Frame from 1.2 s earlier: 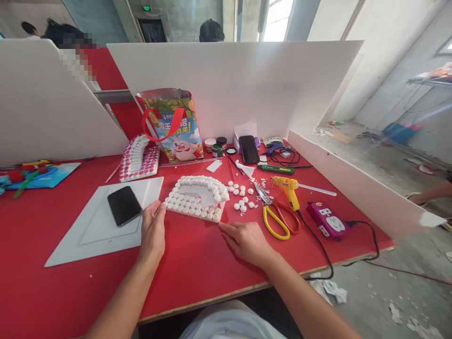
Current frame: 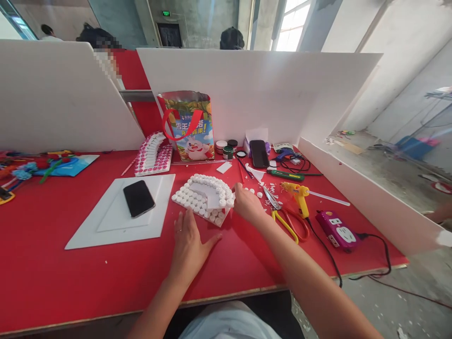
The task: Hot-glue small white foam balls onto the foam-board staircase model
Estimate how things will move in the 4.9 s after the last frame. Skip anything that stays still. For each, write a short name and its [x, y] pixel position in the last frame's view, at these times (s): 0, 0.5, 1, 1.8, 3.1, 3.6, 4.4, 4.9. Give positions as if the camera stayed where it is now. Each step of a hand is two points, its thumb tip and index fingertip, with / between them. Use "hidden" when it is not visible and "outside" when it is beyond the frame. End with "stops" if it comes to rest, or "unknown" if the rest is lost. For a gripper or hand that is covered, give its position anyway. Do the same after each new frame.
small white foam ball: hidden hidden hidden hidden [245, 218] [242, 224] [233, 226] [228, 228]
left hand: [220, 229]/[190, 206] [195, 228]/[182, 201] unknown
right hand: [238, 200]/[233, 193] [238, 210]/[232, 205] [225, 237]/[220, 233] [276, 219]/[280, 229] [245, 219]/[245, 221] [245, 224]/[243, 230] [294, 203]/[299, 202] unknown

